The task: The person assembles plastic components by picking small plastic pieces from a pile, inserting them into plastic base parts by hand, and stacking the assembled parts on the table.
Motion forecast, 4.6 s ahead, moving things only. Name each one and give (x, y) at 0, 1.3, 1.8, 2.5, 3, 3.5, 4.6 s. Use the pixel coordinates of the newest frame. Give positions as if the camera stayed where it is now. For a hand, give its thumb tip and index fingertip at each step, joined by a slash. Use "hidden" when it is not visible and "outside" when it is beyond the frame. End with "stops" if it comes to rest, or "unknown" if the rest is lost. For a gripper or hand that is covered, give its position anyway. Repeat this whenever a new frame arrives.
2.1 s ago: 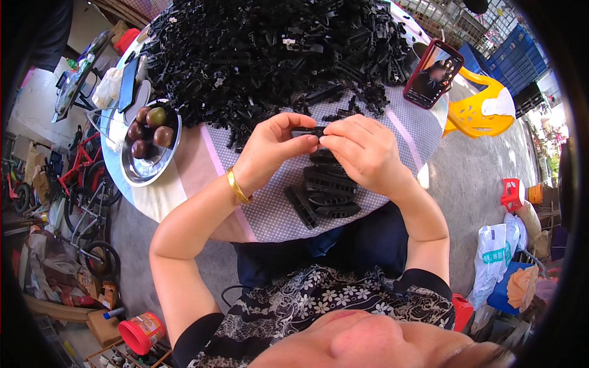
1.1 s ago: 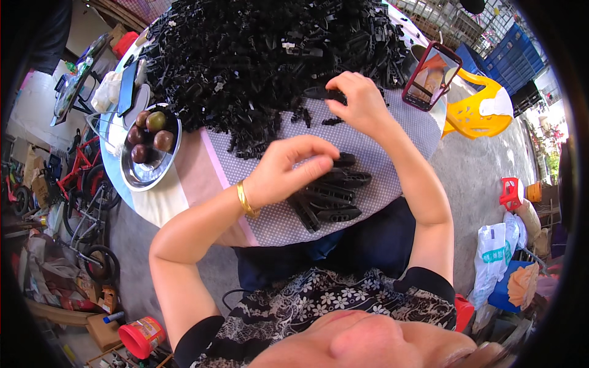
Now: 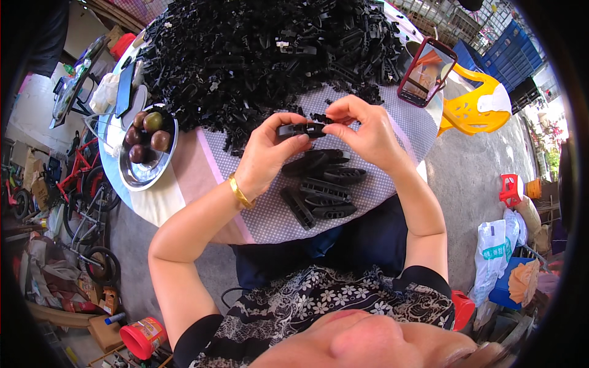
black plastic base part: (301, 131) (307, 128) (305, 145) (302, 167) stops
black plastic base part: hidden hidden hidden hidden hidden (283, 105) (296, 127)
small black plastic insert: hidden hidden (302, 142) (306, 143) (310, 146) (316, 112) (308, 124)
left hand: (303, 135)/(302, 119) (305, 138)/(306, 120) (332, 200)/(355, 174) (239, 120)/(229, 110) (241, 110)/(247, 91) (275, 104)/(283, 92) (306, 134)/(305, 114)
right hand: (329, 124)/(334, 114) (319, 138)/(314, 121) (312, 140)/(314, 129) (313, 146)/(316, 142) (314, 148)/(316, 141) (325, 122)/(327, 114) (321, 142)/(317, 132)

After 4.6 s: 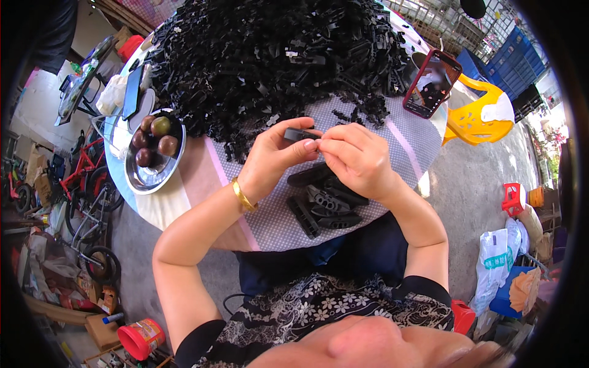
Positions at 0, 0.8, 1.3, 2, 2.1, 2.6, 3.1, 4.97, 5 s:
black plastic base part: (303, 137) (337, 169) (337, 169) (337, 169) (337, 169) hidden hidden hidden hidden
black plastic base part: hidden hidden (350, 77) (290, 132) (294, 134) (308, 140) (299, 135) (322, 156) (326, 155)
small black plastic insert: hidden hidden hidden (338, 115) (339, 116) (319, 137) (318, 135) hidden hidden
left hand: (313, 144)/(312, 124) (325, 176)/(331, 141) (325, 178)/(328, 139) (296, 129)/(298, 111) (299, 133)/(301, 109) (312, 148)/(310, 125) (302, 134)/(303, 109) (317, 162)/(325, 137) (321, 164)/(328, 141)
right hand: (328, 152)/(324, 143) (343, 114)/(342, 96) (348, 89)/(347, 71) (339, 134)/(344, 125) (338, 128)/(344, 124) (329, 144)/(329, 136) (331, 144)/(330, 136) (350, 100)/(351, 87) (356, 92)/(364, 81)

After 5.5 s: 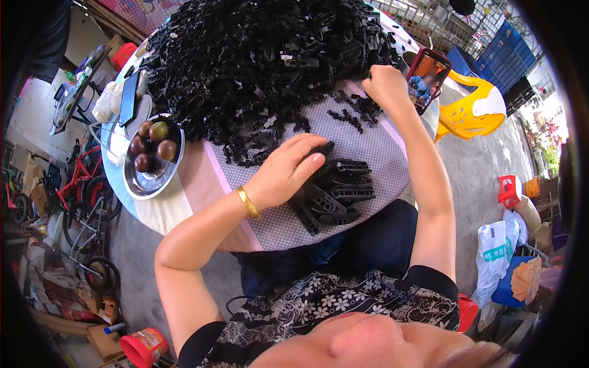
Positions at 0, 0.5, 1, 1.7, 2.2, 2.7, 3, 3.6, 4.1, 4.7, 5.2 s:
black plastic base part: hidden (286, 119) (304, 137) (306, 136) (303, 134) (306, 143) (313, 143) (322, 159) (323, 166) (328, 181) (328, 181)
black plastic base part: hidden hidden (301, 108) (301, 108) (301, 108) (301, 108) (301, 108) (301, 108) (301, 108) (298, 112) (290, 125)
small black plastic insert: hidden hidden (332, 110) (310, 132) (309, 126) hidden hidden hidden hidden hidden hidden
small black plastic insert: hidden hidden hidden hidden hidden hidden hidden hidden (339, 114) (333, 113) (316, 123)
left hand: (320, 159)/(323, 140) (279, 110)/(287, 114) (305, 136)/(298, 119) (306, 143)/(305, 127) (304, 141)/(302, 122) (294, 127)/(313, 127) (306, 142)/(313, 134) (315, 174)/(324, 147) (323, 177)/(328, 152) (288, 126)/(298, 111) (297, 138)/(290, 103)
right hand: (368, 82)/(374, 77) (311, 125)/(298, 110) (326, 98)/(319, 89) (319, 134)/(306, 121) (323, 135)/(319, 127) (327, 144)/(320, 137) (328, 148)/(319, 138) (346, 176)/(329, 143) (309, 325)/(266, 352) (337, 116)/(339, 112) (319, 131)/(328, 124)

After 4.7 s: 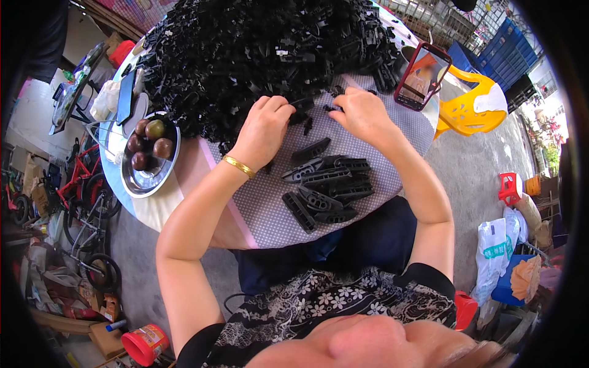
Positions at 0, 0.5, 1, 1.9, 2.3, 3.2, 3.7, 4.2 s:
black plastic base part: (294, 108) (285, 121) (299, 134) (299, 147) (308, 148) (361, 203) stops
black plastic base part: hidden hidden hidden hidden hidden (299, 102) (298, 123) (286, 114)
small black plastic insert: (330, 109) (311, 120) (307, 128) hidden hidden hidden hidden hidden
left hand: (284, 122)/(295, 106) (293, 134)/(286, 99) (302, 143)/(303, 121) (306, 157)/(312, 135) (303, 163)/(311, 130) (287, 114)/(296, 111) (291, 122)/(293, 118) (299, 128)/(293, 100)
right hand: (334, 112)/(336, 107) (315, 127)/(324, 120) (322, 135)/(325, 128) (323, 156)/(315, 143) (318, 154)/(314, 128) (311, 111)/(315, 98) (299, 130)/(286, 106) (296, 109)/(296, 102)

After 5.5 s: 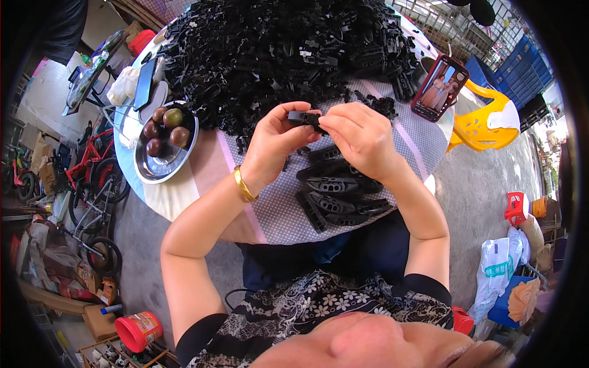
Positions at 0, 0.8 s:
left hand: (309, 128)/(308, 106) (337, 181)/(357, 158)
right hand: (329, 128)/(328, 122) (343, 84)/(340, 70)

